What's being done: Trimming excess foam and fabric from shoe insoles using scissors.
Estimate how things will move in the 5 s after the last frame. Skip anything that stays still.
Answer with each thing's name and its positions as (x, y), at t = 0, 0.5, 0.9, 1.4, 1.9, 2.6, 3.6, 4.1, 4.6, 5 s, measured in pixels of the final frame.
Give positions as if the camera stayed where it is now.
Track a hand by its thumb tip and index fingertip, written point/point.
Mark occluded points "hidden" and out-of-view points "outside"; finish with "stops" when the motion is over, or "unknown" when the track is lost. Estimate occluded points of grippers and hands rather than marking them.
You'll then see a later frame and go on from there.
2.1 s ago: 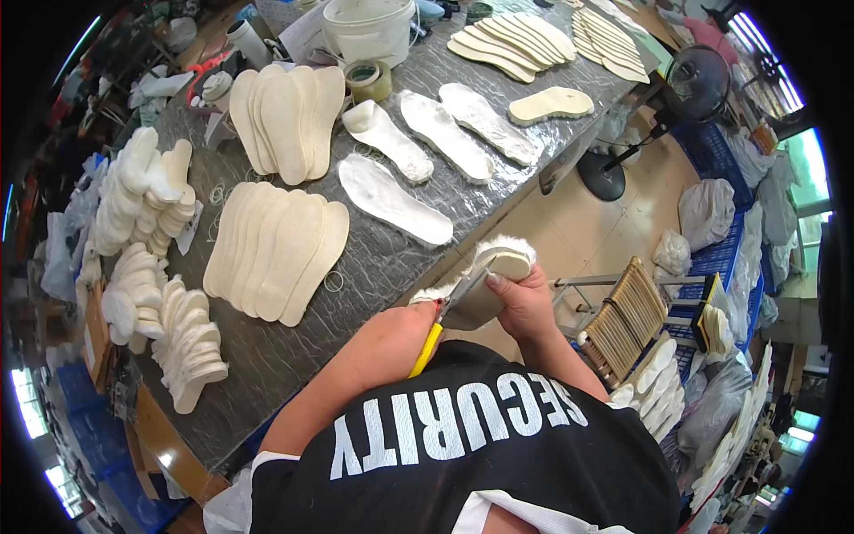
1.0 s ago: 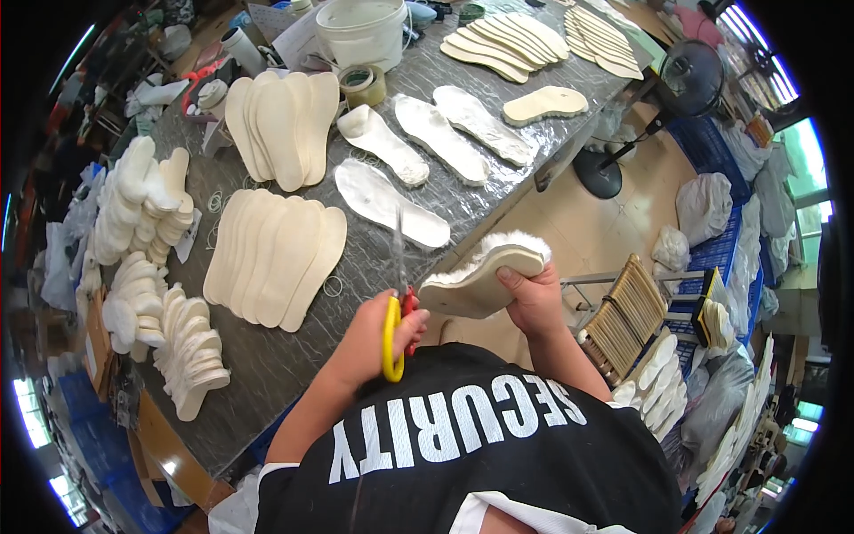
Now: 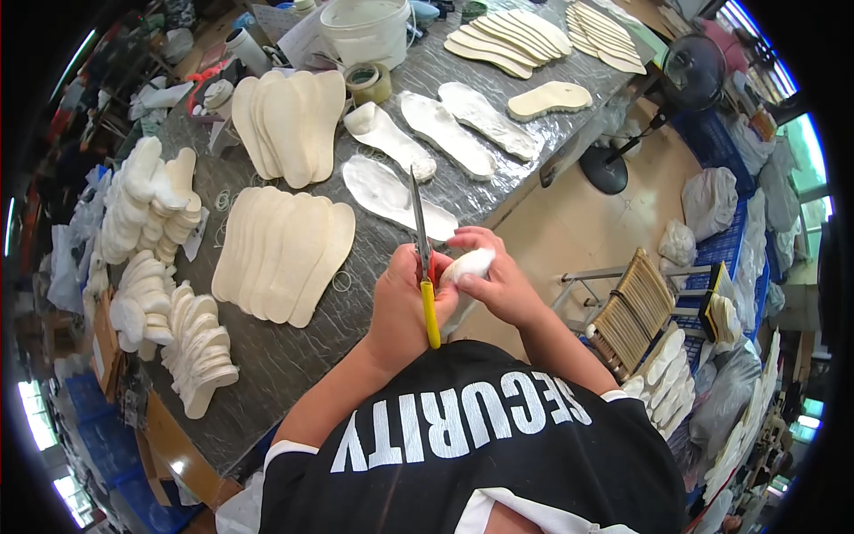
scissors with red and yellow handles: (424, 259) (414, 288) (418, 294) (415, 292) (414, 295) (409, 305) (409, 264) (406, 266) (407, 300) (413, 301)
white fur-lined insole: (462, 280) (482, 282) (482, 286) (483, 291) (477, 302) (475, 309) (457, 298) (460, 297) (467, 296) (466, 304)
left hand: (455, 285)/(437, 266) (416, 305)/(401, 278) (406, 301)/(394, 275) (396, 293)/(387, 266) (391, 293)/(385, 267) (391, 302)/(381, 279) (439, 294)/(424, 273) (440, 300)/(424, 274) (394, 316)/(385, 291) (395, 312)/(386, 293)
right hand: (452, 288)/(457, 249) (489, 278)/(485, 257) (490, 281)/(488, 262) (484, 286)/(483, 276) (479, 297)/(475, 284) (474, 301)/(469, 293) (458, 290)/(457, 266) (458, 280)/(456, 272) (468, 282)/(468, 272) (466, 291)/(465, 280)

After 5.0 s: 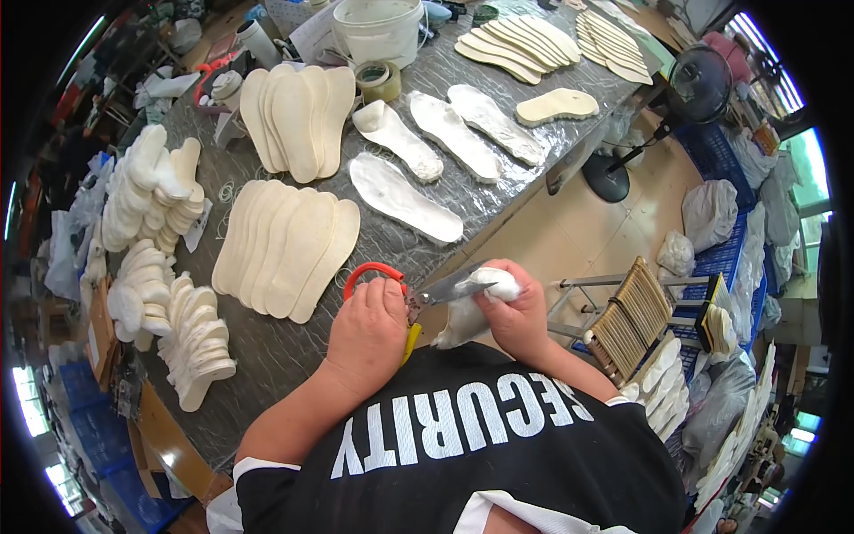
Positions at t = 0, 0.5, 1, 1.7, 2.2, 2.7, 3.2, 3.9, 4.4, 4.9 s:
scissors with red and yellow handles: (418, 300) (415, 316) (410, 318) (409, 313) (403, 339) (382, 373) (304, 418) (278, 444) (297, 444) (305, 444)
white fur-lined insole: (471, 304) (475, 317) (468, 319) (460, 318) (453, 334) (431, 367) (350, 416) (308, 441) (327, 441) (334, 440)
left hand: (399, 311)/(392, 291) (394, 326)/(391, 309) (388, 325)/(385, 306) (386, 316)/(379, 287) (385, 347)/(370, 324) (367, 376)/(349, 361) (284, 413)/(266, 401) (264, 442)/(248, 432) (283, 444)/(266, 434) (295, 446)/(275, 438)
right hand: (472, 291)/(471, 281) (476, 312)/(472, 297) (472, 313)/(462, 305) (463, 321)/(454, 308) (455, 332)/(445, 323) (426, 370)/(424, 357) (353, 422)/(336, 411) (311, 443)/(291, 436) (332, 451)/(310, 438) (342, 446)/(318, 439)

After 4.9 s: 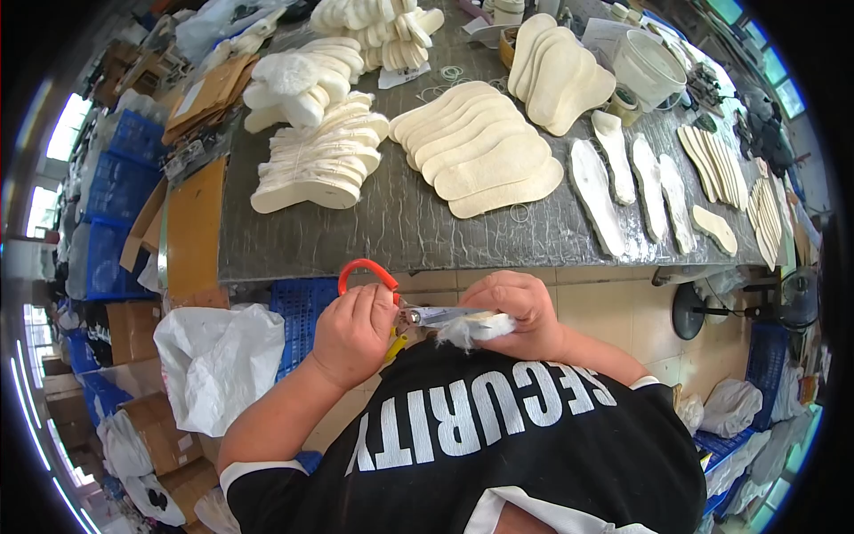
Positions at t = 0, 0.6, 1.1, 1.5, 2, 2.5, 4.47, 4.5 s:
scissors with red and yellow handles: (408, 315) (412, 319) (406, 316) (407, 317) (403, 315) (413, 318) (391, 299) (392, 300)
white fur-lined insole: (476, 327) (469, 326) (464, 315) (464, 316) (463, 310) (463, 311) (458, 302) (458, 302)
right hand: (468, 340)/(467, 315) (463, 338)/(455, 311) (461, 329)/(452, 306) (465, 325)/(453, 304) (469, 319)/(460, 299) (472, 315)/(461, 297) (456, 300)/(452, 289) (456, 302)/(452, 291)

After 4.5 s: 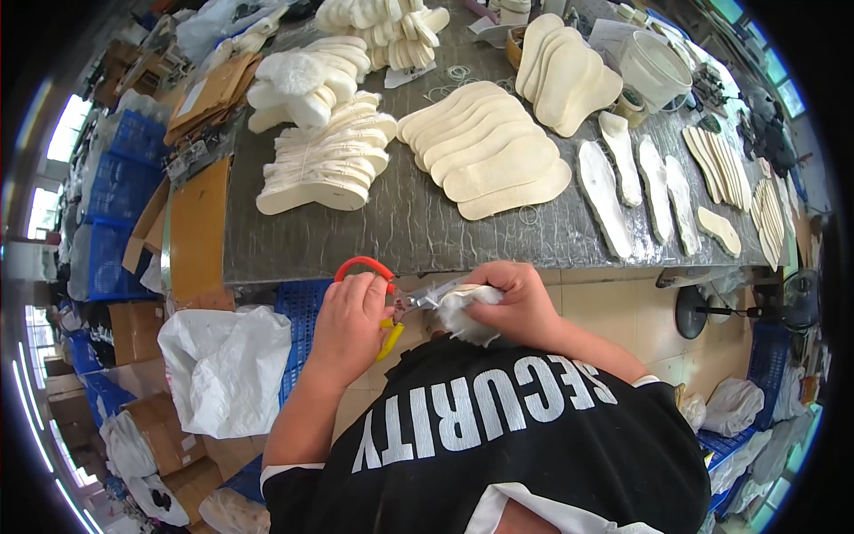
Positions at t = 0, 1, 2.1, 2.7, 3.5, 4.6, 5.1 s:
scissors with red and yellow handles: (403, 303) (412, 311) (405, 318) (403, 323) (399, 333) stops
white fur-lined insole: (470, 306) (468, 314) (464, 313) (466, 320) (469, 327) (468, 334) (464, 341)
left hand: (386, 312)/(384, 281) (390, 317)/(389, 295) (390, 330)/(387, 308) (386, 334)/(386, 311) (386, 341)/(380, 324) stops
right hand: (468, 305)/(464, 295) (466, 317)/(462, 305) (464, 326)/(462, 312) (469, 329)/(460, 314) (481, 339)/(469, 322) (485, 342)/(472, 328) (480, 349)/(464, 332)

